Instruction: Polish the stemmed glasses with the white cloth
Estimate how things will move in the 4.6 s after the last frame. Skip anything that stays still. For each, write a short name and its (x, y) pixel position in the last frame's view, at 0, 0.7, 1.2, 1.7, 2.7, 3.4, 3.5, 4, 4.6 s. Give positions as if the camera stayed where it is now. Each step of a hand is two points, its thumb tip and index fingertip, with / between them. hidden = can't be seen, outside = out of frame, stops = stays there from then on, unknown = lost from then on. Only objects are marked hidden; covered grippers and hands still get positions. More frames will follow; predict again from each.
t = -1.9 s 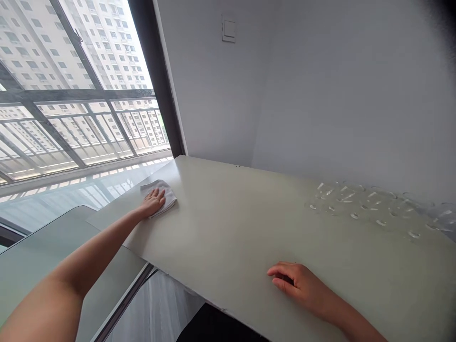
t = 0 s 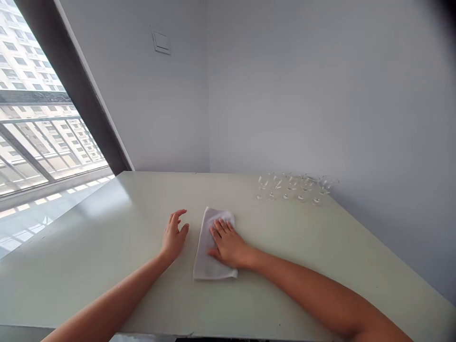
white cloth: (215, 244) (234, 190) (268, 239) (383, 266) (272, 274) stops
clear stemmed glass: (262, 186) (262, 186) (262, 186) (262, 186) (262, 186) (211, 202) (196, 198) (157, 180) (154, 180)
left hand: (186, 224)/(187, 212) (188, 227)/(192, 220) (191, 225)/(193, 219) (192, 227)/(195, 223) (191, 228)/(196, 226) (214, 211)/(216, 212) (202, 203)/(204, 206) (165, 184)/(164, 186) (158, 192)/(152, 187)
right hand: (208, 252)/(211, 228) (227, 191)/(230, 185) (262, 248)/(268, 249) (368, 248)/(372, 255) (260, 195)/(262, 194) (210, 218)/(207, 201) (215, 218)/(211, 202) (264, 210)/(263, 208) (262, 191)/(264, 188)

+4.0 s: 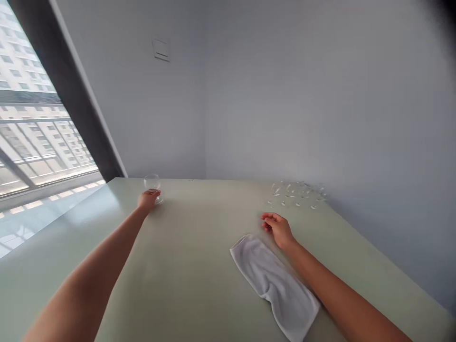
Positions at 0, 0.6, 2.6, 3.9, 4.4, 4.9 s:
clear stemmed glass: (276, 193) (270, 193) (142, 199) stops
clear stemmed glass: (290, 194) (290, 194) (286, 194) (131, 210) stops
clear stemmed glass: (305, 196) (305, 196) (305, 196) (305, 196) (306, 195) (244, 206)
left hand: (162, 191)/(160, 193) (155, 200)/(148, 195) (141, 219)/(138, 215) (142, 218)/(140, 214) unknown
right hand: (265, 218)/(264, 217) (261, 199)/(263, 196) (273, 197)/(275, 195) (298, 217)/(300, 212) (294, 200)/(300, 195) (236, 220)/(235, 211)

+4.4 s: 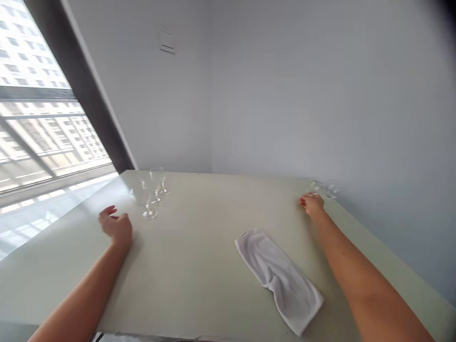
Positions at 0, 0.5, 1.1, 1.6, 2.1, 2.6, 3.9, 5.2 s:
white cloth: (279, 279) (279, 279) (279, 279) (279, 279) (279, 279) (279, 279) (240, 282) (322, 209)
clear stemmed glass: (313, 190) (249, 200) (136, 222) (127, 216) (131, 219) stops
clear stemmed glass: (330, 194) (330, 194) (330, 194) (330, 194) (330, 193) (198, 241) (111, 241) (111, 241)
right hand: (301, 195)/(308, 190) (241, 213)/(240, 204) (254, 226)/(251, 213) (329, 219)/(328, 212) (313, 194)/(315, 194) (197, 259)/(194, 235) (242, 310)/(226, 266) (309, 207)/(314, 201)

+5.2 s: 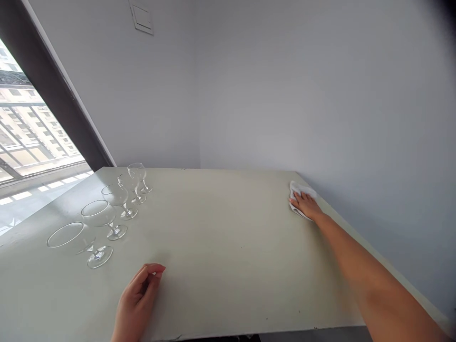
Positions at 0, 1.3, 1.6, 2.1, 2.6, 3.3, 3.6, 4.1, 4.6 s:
white cloth: (302, 200) hidden hidden (225, 229) (229, 225) (261, 217) (235, 205) (219, 230) (213, 219)
clear stemmed glass: (140, 178) (140, 178) (140, 178) (139, 181) (168, 188) (213, 198) (215, 201) (214, 204) (217, 203)
left hand: (159, 274)/(160, 274) (159, 275)/(165, 272) (164, 246)/(169, 233) (159, 178)/(153, 178) unknown

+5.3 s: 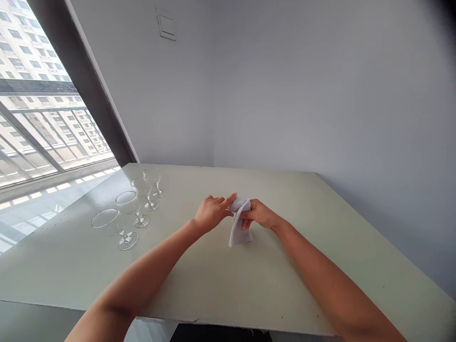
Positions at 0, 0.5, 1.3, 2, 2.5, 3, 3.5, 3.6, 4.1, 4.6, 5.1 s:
white cloth: (240, 220) (233, 216) (248, 219) (244, 207) (243, 210) (242, 221) (237, 249) (237, 242) (242, 204) (233, 199) (229, 224)
clear stemmed glass: (236, 205) (233, 200) (239, 207) (240, 193) (235, 198) (236, 207) (228, 232) (229, 230) (232, 210) (228, 203) (223, 201)
left hand: (231, 211)/(235, 198) (227, 201)/(229, 195) (232, 210)/(233, 210) (230, 203)/(231, 197) (228, 204)/(231, 199) (227, 214)/(231, 205) (225, 230)/(221, 247) (225, 227)/(225, 246) (228, 222)/(226, 230) (228, 209)/(230, 202) (232, 211)/(226, 196)
right hand: (239, 216)/(237, 218) (241, 201)/(237, 204) (248, 218)/(248, 223) (246, 203)/(243, 205) (245, 207)/(243, 209) (243, 219)/(242, 224) (244, 252)/(237, 256) (244, 246)/(236, 251) (243, 224)/(235, 212) (242, 201)/(233, 202) (235, 209)/(227, 214)

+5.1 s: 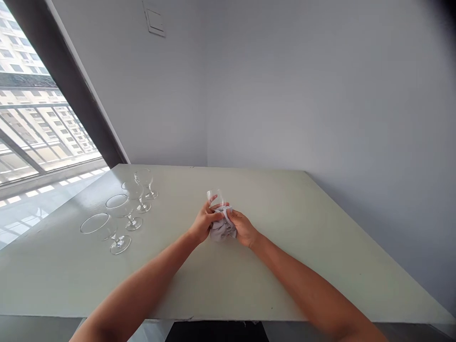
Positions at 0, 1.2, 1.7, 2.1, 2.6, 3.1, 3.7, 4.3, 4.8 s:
white cloth: (222, 224) (226, 229) (234, 226) (235, 226) (234, 227) (223, 222) (225, 248) (239, 252) (230, 227)
clear stemmed glass: (216, 203) (222, 193) (252, 188) (275, 185) (304, 181) stops
clear stemmed glass: (146, 185) (146, 185) (146, 185) (146, 185) (146, 185) (146, 185) (146, 185) (174, 179) (219, 201)
left hand: (225, 212)/(219, 196) (222, 209)/(212, 190) (227, 222)/(228, 209) (226, 223)/(227, 213) (225, 222)/(227, 218) (219, 211)/(217, 209) (160, 189)/(144, 192) (175, 186)/(175, 184) (208, 206)/(212, 205)
right hand: (228, 209)/(220, 214) (223, 199)/(221, 196) unknown

